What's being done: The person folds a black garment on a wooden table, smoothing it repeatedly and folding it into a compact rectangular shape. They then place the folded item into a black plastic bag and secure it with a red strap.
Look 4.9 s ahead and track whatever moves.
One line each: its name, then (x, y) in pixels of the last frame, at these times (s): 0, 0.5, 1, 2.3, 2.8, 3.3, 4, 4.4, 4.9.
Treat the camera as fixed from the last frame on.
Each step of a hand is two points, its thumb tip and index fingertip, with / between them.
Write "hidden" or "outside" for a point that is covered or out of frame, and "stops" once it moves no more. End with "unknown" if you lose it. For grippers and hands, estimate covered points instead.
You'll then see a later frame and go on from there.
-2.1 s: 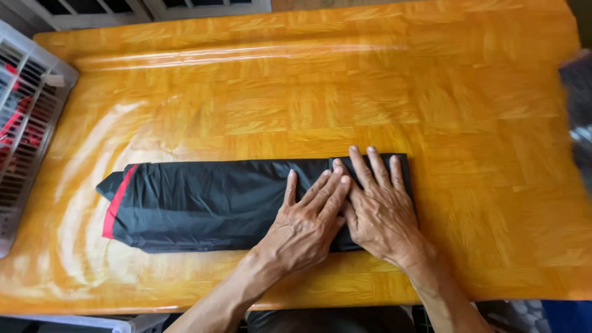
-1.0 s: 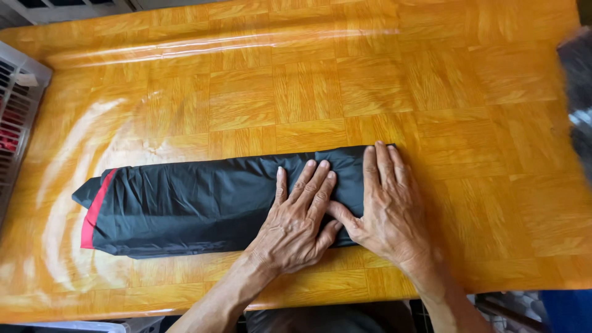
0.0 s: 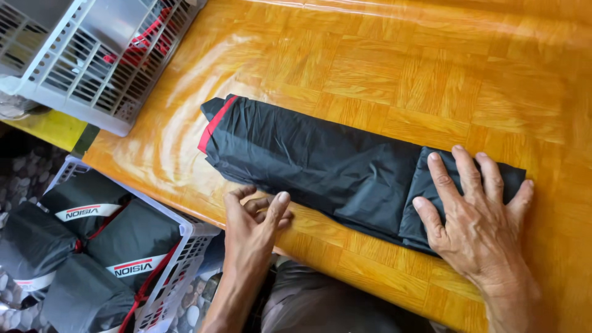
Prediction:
black garment with red trim: (356, 176) (362, 173) (358, 170) (404, 184) (407, 186) (410, 192) (406, 188) stops
left hand: (285, 196)/(259, 189) (302, 167)/(296, 165) (309, 149)/(288, 145) (364, 208)/(356, 183) (415, 182)/(397, 160) (408, 187)/(431, 152) (414, 238)/(434, 161) (411, 242)/(427, 145) (399, 204)/(433, 146)
right hand: (417, 205)/(433, 159) (416, 202)/(435, 158) (416, 201)/(436, 158) (425, 208)/(440, 195) (421, 205)/(455, 145) (426, 204)/(471, 160) (424, 196)/(469, 139) (418, 193)/(465, 134) (430, 178)/(457, 135)

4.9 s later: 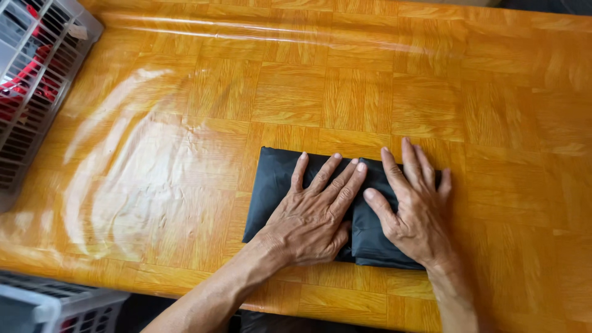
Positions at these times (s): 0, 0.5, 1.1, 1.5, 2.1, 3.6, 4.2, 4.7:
black garment with red trim: (347, 209) (352, 209) (357, 208) (377, 209) (415, 203) stops
left hand: (347, 228)/(365, 169) (368, 235)/(370, 176) (372, 237)/(370, 177) (401, 236)/(398, 175) (423, 228)/(434, 174) (434, 231)/(431, 174) (439, 241)/(433, 170) (429, 265)/(436, 165)
right hand: (368, 196)/(383, 150) (364, 195)/(381, 152) (360, 212)/(414, 170) (392, 208)/(435, 168) (423, 204)/(448, 166) (414, 229)/(460, 168) (449, 196)/(471, 170) (453, 198)/(476, 163)

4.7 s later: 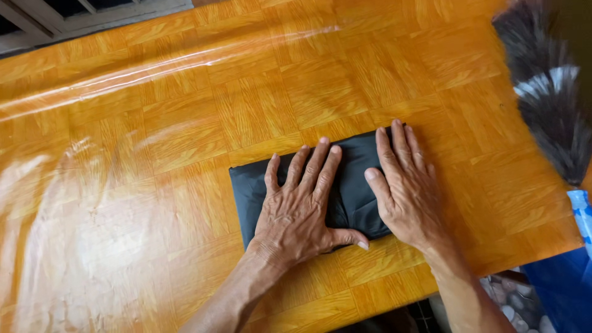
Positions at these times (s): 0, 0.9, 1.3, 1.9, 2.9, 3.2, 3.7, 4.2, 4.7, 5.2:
black garment with red trim: (333, 192) (332, 190) (336, 191) (335, 193) (323, 191) (307, 192) (285, 213) (270, 215) (268, 213) (300, 190)
left hand: (369, 248)/(339, 151) (344, 225)/(330, 157) (363, 263)/(343, 150) (366, 227)/(341, 154) (324, 213)/(309, 176) (303, 229)/(290, 181) (249, 220)/(254, 189) (227, 211)/(226, 178) (244, 208)/(205, 170) (275, 224)/(250, 153)
right hand: (370, 172)/(379, 130) (351, 183)/(357, 136) (341, 186)/(353, 139) (357, 187)/(405, 122) (350, 118)/(321, 138) (319, 109)/(317, 121) (251, 148)/(277, 165) (223, 162)/(265, 157) (222, 174)/(252, 133) (303, 212)/(308, 172)

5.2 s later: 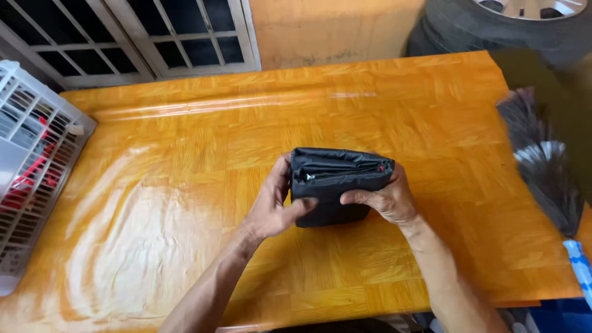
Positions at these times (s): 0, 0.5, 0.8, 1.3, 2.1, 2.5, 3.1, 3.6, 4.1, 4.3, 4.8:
black garment with red trim: (338, 185) (342, 181) (344, 182) (339, 180) (336, 192) (315, 170) (302, 146) (304, 151) (291, 160) (288, 158) (277, 153)
left hand: (315, 208)/(308, 154) (337, 200)/(320, 169) (338, 195)/(320, 172) (320, 188)/(310, 178) (323, 179)/(282, 131) (301, 154)/(294, 128) (271, 145)/(253, 129) (271, 145)/(263, 136) (261, 149)/(275, 155) (260, 148)/(277, 157) (239, 144)/(248, 143)
right hand: (337, 202)/(345, 173) (356, 195)/(392, 167) (353, 186)/(388, 174) (280, 198)/(304, 173) (289, 150)/(302, 145) (306, 173)/(302, 155) (307, 162)/(321, 148) (287, 186)/(305, 190) (286, 200)/(312, 152) (271, 214)/(304, 150) (286, 196)/(292, 174)

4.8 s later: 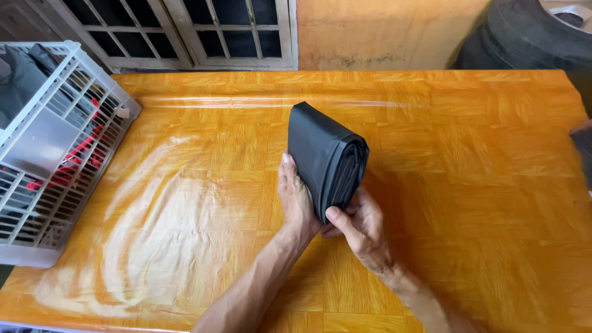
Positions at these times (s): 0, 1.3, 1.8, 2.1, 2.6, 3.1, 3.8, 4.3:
black garment with red trim: (326, 162) (318, 163) (349, 172) (393, 206) (413, 219) (399, 216) (400, 213) (398, 211)
left hand: (290, 149)/(295, 147) (283, 161)/(300, 161) (335, 181)/(317, 152) (380, 237)/(333, 183) (398, 247)/(396, 201) (386, 240)/(386, 203) (387, 230)/(379, 207) (382, 233)/(378, 204)
right hand: (332, 209)/(338, 185) (337, 208)/(326, 206) (425, 190)/(414, 148) (442, 216)/(426, 184) (469, 224)/(446, 193) (366, 243)/(393, 209) (361, 228)/(364, 207) (360, 233)/(369, 178)

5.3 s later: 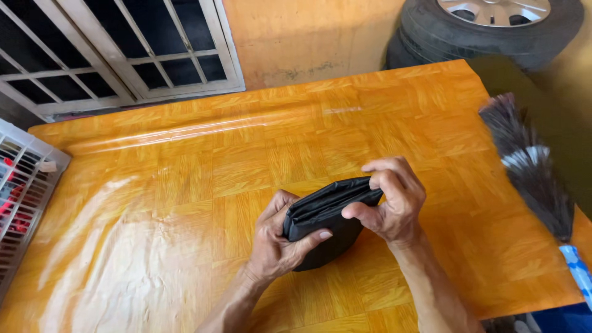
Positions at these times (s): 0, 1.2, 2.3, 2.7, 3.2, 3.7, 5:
black garment with red trim: (329, 220) (322, 210) (314, 250) (306, 242) (302, 225) (306, 209) (292, 192)
left hand: (327, 231)/(319, 201) (284, 186)/(287, 173) (310, 170)/(298, 187) (289, 166)/(279, 148) (295, 150)/(267, 125) (312, 214)/(273, 181) (270, 152)/(253, 148)
right hand: (348, 212)/(373, 189) (285, 203)/(295, 170) (320, 218)/(315, 199) (297, 188)/(299, 199) (308, 175)/(306, 175) (347, 175)/(329, 171) (298, 133)/(307, 148)

